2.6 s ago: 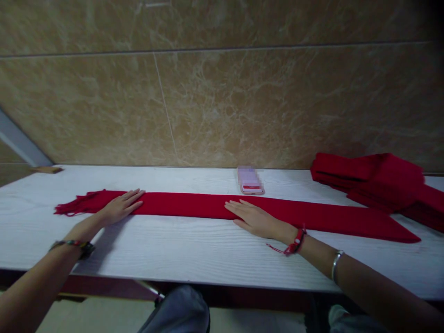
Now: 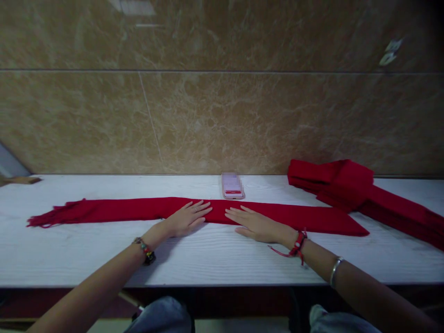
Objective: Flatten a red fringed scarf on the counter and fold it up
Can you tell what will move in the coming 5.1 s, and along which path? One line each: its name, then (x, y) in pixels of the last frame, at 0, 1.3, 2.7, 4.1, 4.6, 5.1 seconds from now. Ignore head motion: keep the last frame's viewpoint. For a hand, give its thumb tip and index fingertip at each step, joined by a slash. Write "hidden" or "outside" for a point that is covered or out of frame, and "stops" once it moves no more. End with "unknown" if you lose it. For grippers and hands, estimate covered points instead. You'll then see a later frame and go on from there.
left hand: (204, 219)/(212, 209) (220, 214)/(221, 200) (290, 223)/(292, 223) (161, 221)/(168, 209) (164, 219)/(177, 213) (122, 222)/(134, 212)
right hand: (235, 231)/(223, 215) (318, 215)/(312, 204) unknown

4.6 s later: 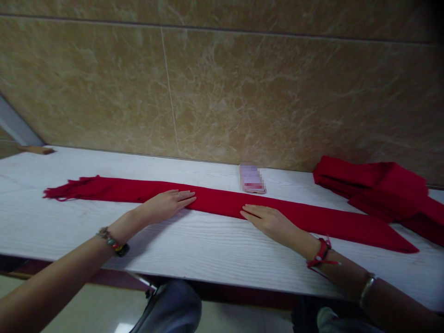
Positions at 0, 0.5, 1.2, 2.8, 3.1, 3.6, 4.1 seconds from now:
red fringed scarf: (210, 201) (210, 201) (210, 201) (210, 201) (174, 217) (170, 217) (168, 216)
left hand: (180, 205)/(194, 200) (136, 203)/(149, 193) (92, 210)/(103, 199) (44, 193)/(58, 187) (76, 194)/(80, 199) (56, 198)/(59, 203) (57, 200)/(57, 201)
right hand: (254, 219)/(242, 215) (229, 226)/(217, 211) (182, 230)/(173, 212) (156, 232)/(147, 219) stops

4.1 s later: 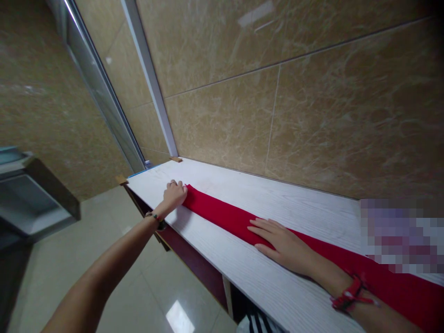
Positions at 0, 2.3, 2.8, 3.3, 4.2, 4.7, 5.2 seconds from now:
red fringed scarf: (257, 230) (293, 234) (293, 234) (288, 235) (290, 213) (297, 213) (314, 216)
left hand: (188, 191)/(186, 191) (367, 270)/(358, 239) (247, 210)/(249, 213) (230, 200)/(230, 197) (234, 176)/(237, 177) (347, 236)/(350, 226) outside
right hand: (257, 245)/(247, 228) outside unknown

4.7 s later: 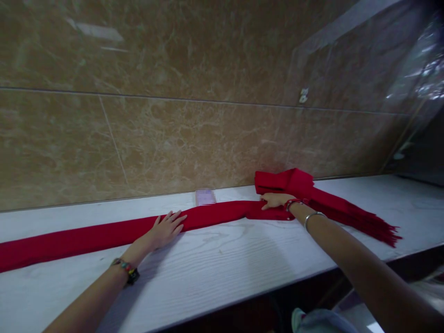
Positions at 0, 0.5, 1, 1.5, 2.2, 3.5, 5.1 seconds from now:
red fringed scarf: (153, 228) (162, 224) (163, 222) (164, 225) (160, 223) (160, 224) (162, 220)
left hand: (183, 226)/(187, 217) (245, 226)/(243, 212) (251, 213)/(245, 202) (212, 221)/(210, 208) (217, 240)/(216, 234) (220, 216)/(218, 214) (202, 238)/(207, 232)
right hand: (261, 209)/(259, 204) (273, 189)/(269, 184) (278, 177)/(275, 174) (231, 214)/(224, 207) (238, 204)/(237, 201) (238, 197)/(237, 188) (229, 200)/(229, 193)

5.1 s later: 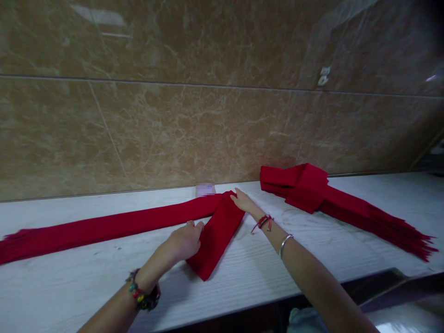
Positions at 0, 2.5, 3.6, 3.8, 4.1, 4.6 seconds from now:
red fringed scarf: (154, 218) (144, 221) (156, 219) stops
left hand: (195, 239)/(202, 232) (193, 196)/(197, 192) (186, 218)/(188, 208) (219, 225)/(220, 211) (220, 249)/(224, 229) (217, 240)/(214, 220)
right hand: (230, 198)/(230, 190) (204, 262)/(196, 251) (243, 200)/(240, 190) (233, 210)/(233, 198) (234, 211)/(234, 198) (229, 217)/(230, 202)

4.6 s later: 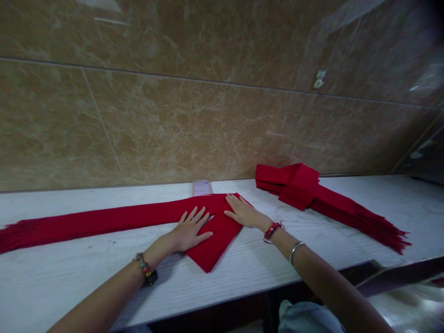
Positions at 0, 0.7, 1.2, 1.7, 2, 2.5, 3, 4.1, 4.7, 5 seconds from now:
left hand: (212, 234)/(209, 215) (208, 231)/(201, 213) (205, 229)/(194, 212) (151, 225)/(146, 213) (184, 258)/(190, 245) (200, 303)/(211, 268) (201, 304)/(214, 270) unknown
right hand: (224, 212)/(225, 197) (231, 207)/(230, 193) (220, 230)/(216, 211) (191, 261)/(184, 236) (200, 249)/(192, 226) (232, 226)/(224, 213) (224, 216)/(219, 202) (114, 250)/(117, 229) (92, 255)/(88, 239) (102, 221)/(111, 202)

